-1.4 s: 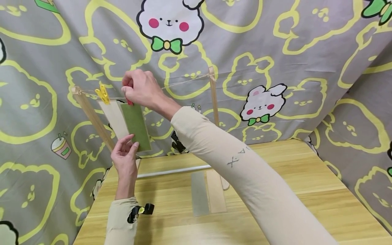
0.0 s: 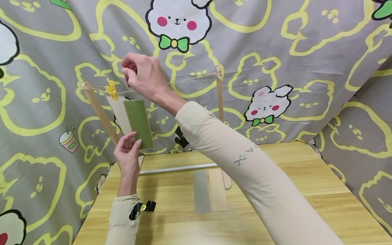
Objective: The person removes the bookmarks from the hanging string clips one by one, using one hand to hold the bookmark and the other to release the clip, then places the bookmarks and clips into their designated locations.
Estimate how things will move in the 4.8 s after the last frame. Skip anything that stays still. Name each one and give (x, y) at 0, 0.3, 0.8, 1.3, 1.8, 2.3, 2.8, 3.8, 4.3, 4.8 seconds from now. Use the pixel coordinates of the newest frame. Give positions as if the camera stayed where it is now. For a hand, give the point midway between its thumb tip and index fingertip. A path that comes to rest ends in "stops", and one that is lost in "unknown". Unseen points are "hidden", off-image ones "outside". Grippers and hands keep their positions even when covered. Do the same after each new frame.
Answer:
green bookmark: (139, 125) (139, 124) (142, 128) (144, 131) (146, 135) (149, 138) (152, 141) (161, 150) (165, 154) (170, 158)
red clip: (128, 76) (132, 80) (140, 85) (147, 95) (156, 101) (165, 106) (174, 115) (196, 132) (205, 143) (217, 153)
left hand: (137, 137) (138, 138) (140, 141) (143, 145) (145, 149) (148, 152) (150, 155) (158, 165) (162, 169) (167, 173)
right hand: (122, 69) (127, 72) (135, 78) (142, 89) (151, 94) (162, 100) (171, 109) (196, 130) (207, 141) (220, 153)

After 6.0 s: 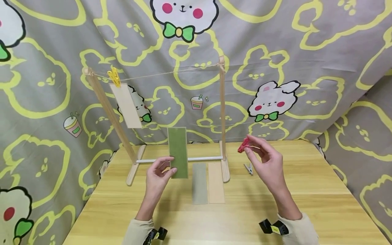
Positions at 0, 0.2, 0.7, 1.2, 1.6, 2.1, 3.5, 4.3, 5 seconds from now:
green bookmark: (178, 152) (177, 155) (174, 157) (174, 162) (174, 163) (176, 166) (177, 174) (179, 181) (181, 184)
red clip: (243, 145) (246, 144) (250, 145) (252, 146) (252, 147) (250, 149) (246, 159) (243, 164) (240, 167)
left hand: (173, 166) (173, 169) (170, 171) (169, 175) (169, 176) (172, 178) (172, 185) (173, 190) (175, 192)
right hand: (247, 144) (251, 143) (253, 143) (256, 143) (255, 144) (252, 146) (246, 156) (243, 161) (240, 165)

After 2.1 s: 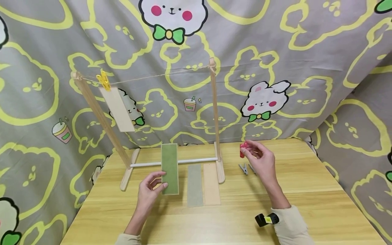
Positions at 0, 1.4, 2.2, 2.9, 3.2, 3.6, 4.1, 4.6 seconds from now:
green bookmark: (170, 169) (172, 176) (173, 183) (176, 186) (177, 185) (177, 185) (178, 185) (176, 188)
red clip: (243, 150) (240, 159) (237, 163) (235, 167) (235, 168) (235, 168) (232, 169) (231, 169)
left hand: (166, 181) (167, 188) (168, 193) (170, 195) stops
right hand: (245, 146) (240, 157) (237, 161) (235, 165) (235, 166) (234, 166) (232, 169) (233, 166)

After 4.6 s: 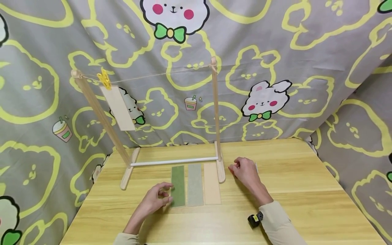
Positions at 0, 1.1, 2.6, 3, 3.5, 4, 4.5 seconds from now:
left hand: (172, 195) (164, 175) (137, 154) (135, 151) (127, 147) (119, 142) (115, 135)
right hand: (233, 165) (230, 159) (208, 142) (205, 141) (199, 137) (190, 134) (181, 129)

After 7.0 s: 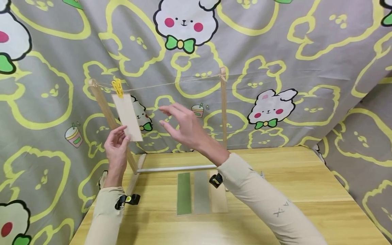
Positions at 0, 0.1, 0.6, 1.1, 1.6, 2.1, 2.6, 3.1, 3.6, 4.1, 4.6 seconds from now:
yellow clip: (118, 88) (118, 88) (118, 88) (118, 88) (118, 88) (118, 88) (118, 88) (117, 81) (119, 83) (121, 84) (129, 87)
right hand: (158, 116) (155, 114) (139, 107) (129, 100) (129, 96) (114, 86) (110, 77) (110, 78) (114, 83) (117, 82) (123, 82)

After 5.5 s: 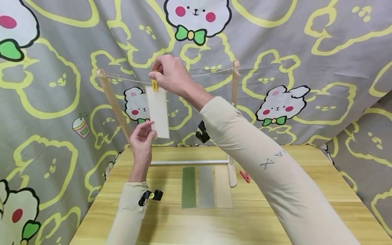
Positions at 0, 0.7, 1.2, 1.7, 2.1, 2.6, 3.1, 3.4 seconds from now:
cream white bookmark: (157, 112) (160, 114) (158, 116) (155, 118) (157, 121) (160, 125) (164, 129) (167, 135)
yellow clip: (155, 82) (158, 73) (159, 68) (167, 75) (174, 85) (185, 98) (194, 108) (203, 116)
left hand: (153, 126) (156, 129) (154, 131) (151, 134) (153, 137) (157, 141) (160, 146) (163, 151)
right hand: (151, 72) (154, 61) (156, 55) (164, 64) (172, 76) (184, 88) (194, 100) (204, 108)

